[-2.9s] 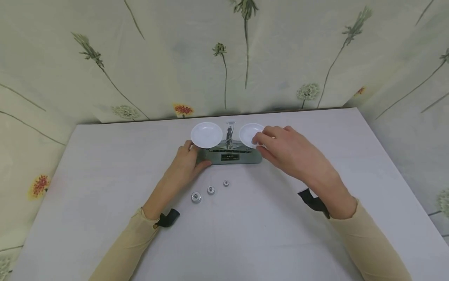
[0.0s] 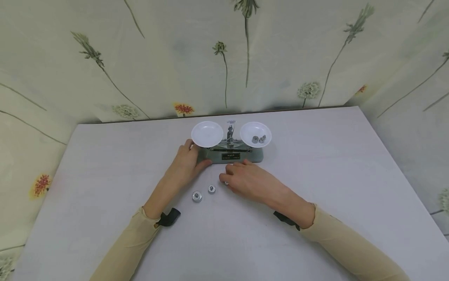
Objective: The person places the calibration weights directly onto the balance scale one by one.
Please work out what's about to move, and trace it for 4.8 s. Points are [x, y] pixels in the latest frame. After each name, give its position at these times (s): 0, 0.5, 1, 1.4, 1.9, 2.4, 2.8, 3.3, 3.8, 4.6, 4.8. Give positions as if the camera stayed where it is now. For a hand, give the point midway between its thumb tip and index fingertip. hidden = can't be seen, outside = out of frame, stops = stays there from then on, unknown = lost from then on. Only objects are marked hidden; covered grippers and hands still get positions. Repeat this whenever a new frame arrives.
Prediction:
small silver calibration weight: [227, 184] [227, 184] [227, 184] [227, 184] [229, 183] [233, 175] [235, 173] [237, 171] [239, 169] [244, 160] [245, 157]
right hand: [237, 181] [237, 182] [236, 181] [237, 181] [241, 181] [243, 175] [244, 174] [246, 172] [249, 169] [255, 162] [257, 159]

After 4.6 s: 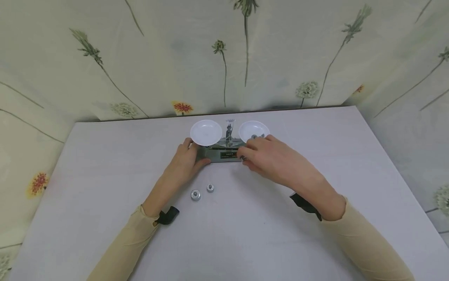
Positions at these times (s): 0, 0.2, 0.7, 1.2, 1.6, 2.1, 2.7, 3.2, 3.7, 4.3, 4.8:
small silver calibration weight: [243, 158] [244, 155] [245, 149] [246, 140] [247, 137] [248, 136] [248, 136] [249, 135] [248, 135] [247, 136] hidden
right hand: [254, 161] [256, 157] [256, 151] [256, 142] [255, 139] [255, 139] [255, 137] [256, 136] [256, 138] stops

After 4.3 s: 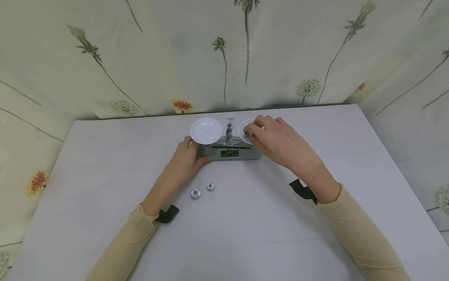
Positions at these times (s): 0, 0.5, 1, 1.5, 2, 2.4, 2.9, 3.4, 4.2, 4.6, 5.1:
right hand: [256, 137] [254, 138] [250, 145] [246, 151] [241, 163] [240, 166] [236, 171] [230, 179] [224, 185] stops

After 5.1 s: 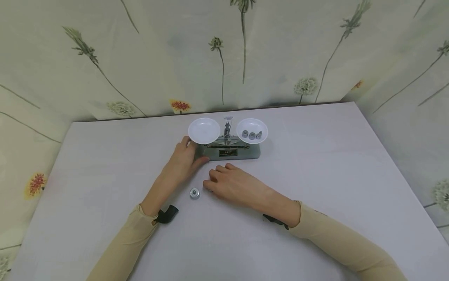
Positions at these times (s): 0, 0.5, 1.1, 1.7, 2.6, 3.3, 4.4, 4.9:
medium silver calibration weight: hidden hidden [214, 175] [215, 165] [211, 148] [209, 135] [205, 128] [205, 129]
right hand: [223, 185] [225, 183] [226, 172] [227, 164] [224, 148] [222, 138] [218, 130] [219, 131]

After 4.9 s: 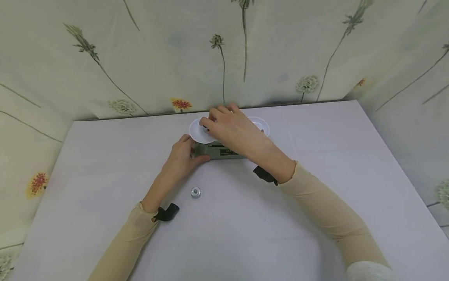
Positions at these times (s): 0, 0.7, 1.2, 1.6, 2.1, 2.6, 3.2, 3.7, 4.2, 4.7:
right hand: [220, 130] [218, 128] [218, 131] [216, 141] [209, 157] [206, 175] [205, 187] [205, 191] [205, 192] [208, 187]

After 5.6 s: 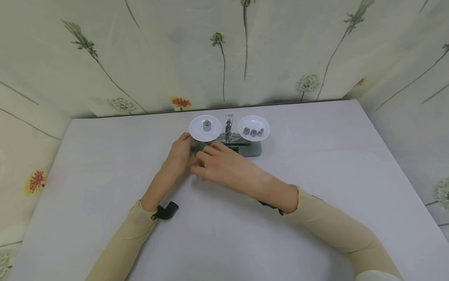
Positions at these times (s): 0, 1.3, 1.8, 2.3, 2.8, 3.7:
large silver calibration weight: [199, 176] [204, 145] [205, 137] [207, 136] stops
right hand: [212, 172] [223, 137] stops

